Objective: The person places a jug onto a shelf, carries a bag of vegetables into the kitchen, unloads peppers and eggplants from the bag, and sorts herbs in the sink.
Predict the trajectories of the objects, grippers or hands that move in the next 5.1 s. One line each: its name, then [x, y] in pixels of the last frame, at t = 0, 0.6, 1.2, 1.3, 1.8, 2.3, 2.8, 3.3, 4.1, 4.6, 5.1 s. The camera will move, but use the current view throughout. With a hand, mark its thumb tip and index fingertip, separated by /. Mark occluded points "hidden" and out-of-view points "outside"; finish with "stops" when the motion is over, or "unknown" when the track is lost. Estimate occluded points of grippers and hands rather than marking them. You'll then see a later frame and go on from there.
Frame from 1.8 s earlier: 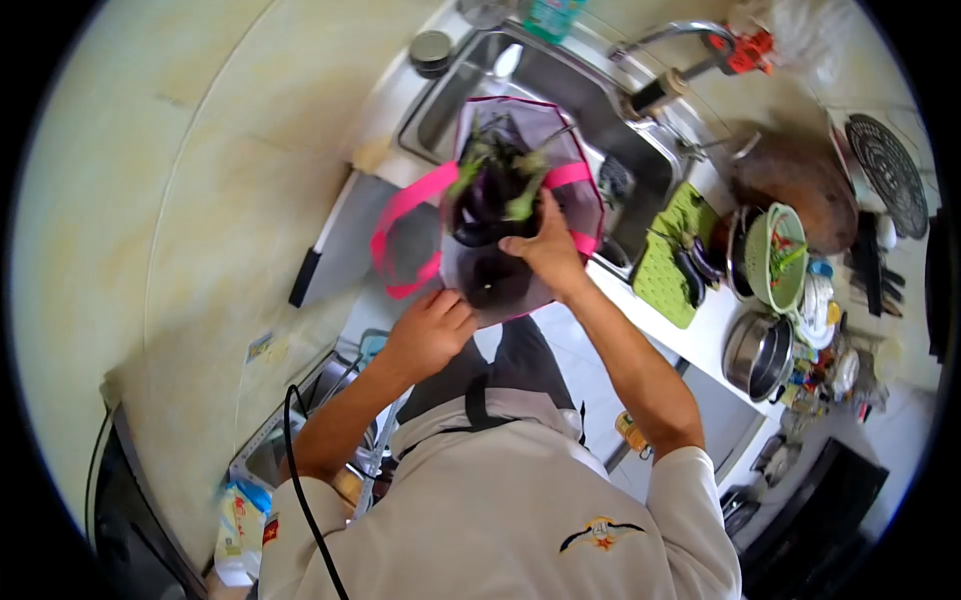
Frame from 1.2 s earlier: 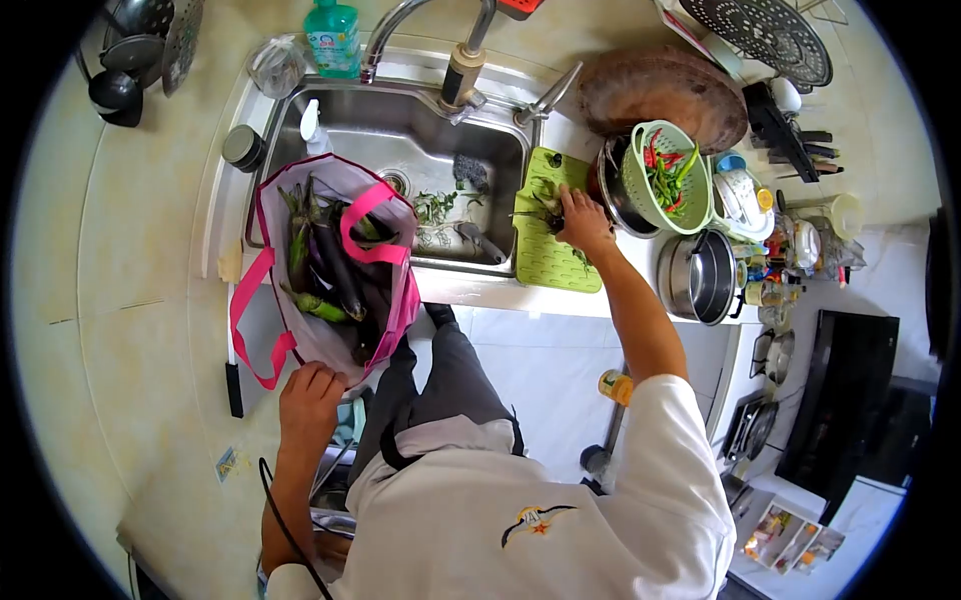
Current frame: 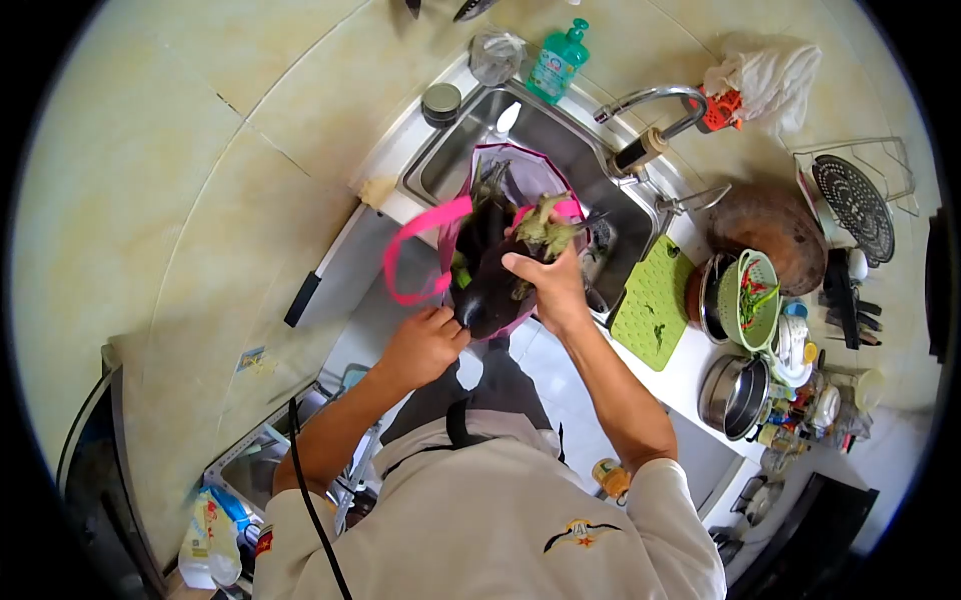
pink tote bag: [505, 232] [508, 238] [506, 242] [502, 240] [464, 324] [453, 448] [452, 503] [432, 540] [411, 587] [369, 573] [370, 556]
bunch of small purple eggplants: [510, 270] [473, 254] [472, 260] [465, 269] hidden hidden hidden hidden hidden hidden hidden
left hand: [452, 350]/[455, 342] [455, 343]/[465, 331] [403, 252]/[393, 236] [394, 241]/[396, 236] [534, 442]/[503, 419] [487, 523]/[462, 508] [465, 564]/[448, 561] outside outside outside [367, 586]/[366, 586]
right hand: [505, 258]/[537, 210] [563, 263]/[560, 239] [614, 256]/[605, 251] [614, 261]/[604, 257] [556, 473]/[500, 390] [480, 539]/[455, 521] [449, 564]/[449, 566] outside [427, 572]/[428, 574] [434, 590]/[434, 582] [441, 599]/[434, 593]

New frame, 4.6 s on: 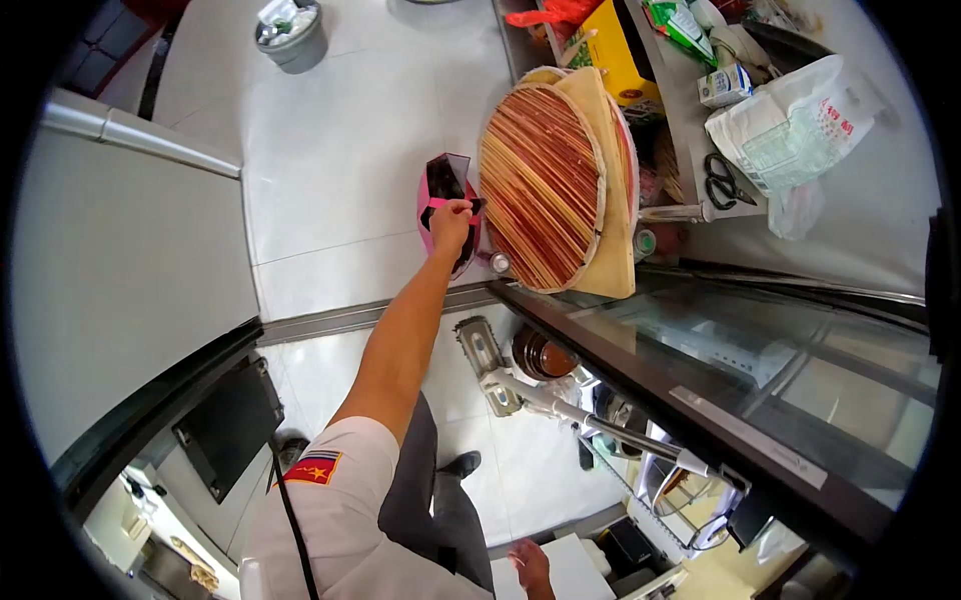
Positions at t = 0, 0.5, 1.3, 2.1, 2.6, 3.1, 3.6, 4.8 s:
pink tote bag: [447, 210] [449, 215] [420, 200] [456, 202] [471, 215] [467, 218] [467, 218] hidden
left hand: [467, 213]/[468, 205] [466, 230]/[459, 216] [447, 203]/[459, 196] [489, 196]/[485, 193] [489, 208]/[499, 200] [408, 313]/[414, 308] [501, 493]/[508, 484] [631, 561]/[630, 557]
right hand: [522, 546]/[521, 539] [505, 553]/[509, 536] [512, 545]/[512, 538] [505, 552]/[506, 546] [500, 554]/[499, 548] [518, 559]/[515, 550] outside outside

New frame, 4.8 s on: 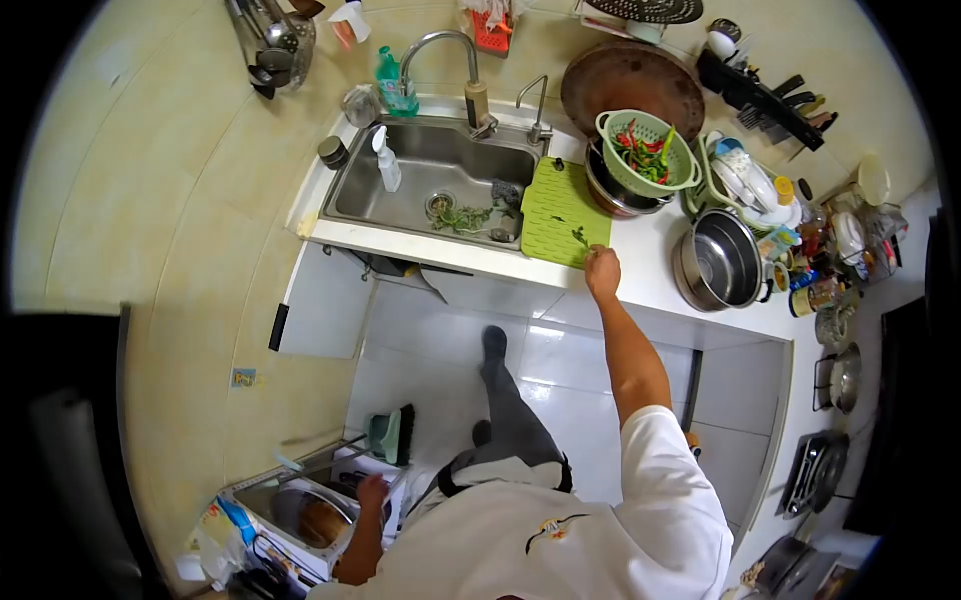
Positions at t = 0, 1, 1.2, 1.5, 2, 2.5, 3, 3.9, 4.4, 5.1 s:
small green leaf sprig: [581, 237] [550, 193] [515, 184] hidden hidden hidden hidden hidden hidden hidden
small dark ring-shaped piece: [559, 165] [559, 165] [559, 165] [558, 163] [596, 220] [646, 244] stops
left hand: [385, 481]/[385, 478] [507, 194]/[511, 193] [516, 183]/[520, 184] [472, 193]/[474, 193] [428, 200]/[430, 201] [432, 210]/[434, 208] [434, 204]/[439, 203] [425, 190]/[428, 189] [433, 211]/[432, 204] [439, 226]/[431, 209]
right hand: [588, 258]/[592, 252] [547, 200]/[546, 200] [519, 191]/[514, 187] [554, 159]/[559, 151] [592, 215]/[599, 211] [636, 243]/[643, 238] [492, 212]/[489, 206] [625, 136]/[632, 133] [494, 201]/[497, 199] [478, 217]/[483, 211]

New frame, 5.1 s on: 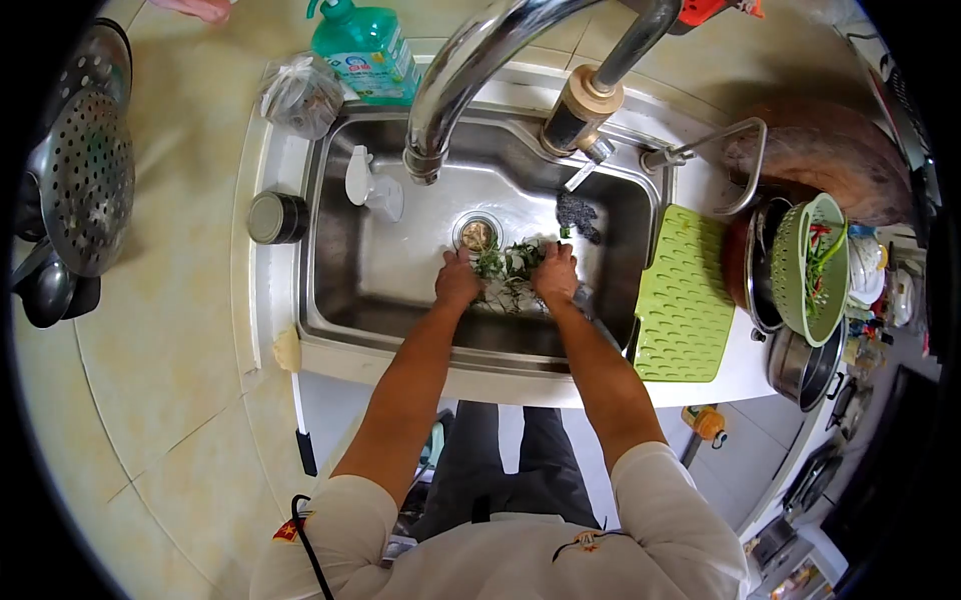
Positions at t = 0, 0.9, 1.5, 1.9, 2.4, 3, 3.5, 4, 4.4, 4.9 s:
bunch of green herb scraps: [506, 267] [472, 296] [473, 291] [445, 288] [390, 281] [356, 307] [349, 308] [411, 303] [368, 316] [261, 439]
left hand: [485, 285]/[465, 251] [457, 302]/[456, 294] [469, 297]/[468, 280] [442, 284]/[445, 274] [385, 271]/[390, 258] [354, 298]/[354, 287] [343, 296]/[346, 289] [418, 301]/[420, 299] [374, 306]/[373, 301] [263, 445]/[258, 436]
right hand: [543, 265]/[548, 250] [563, 252]/[568, 244] [501, 283]/[500, 280] [512, 307]/[504, 292] [565, 271]/[562, 269] [484, 242]/[480, 240] [483, 222]/[485, 221] [422, 309]/[417, 298] [532, 328]/[528, 316] [477, 396]/[468, 389]

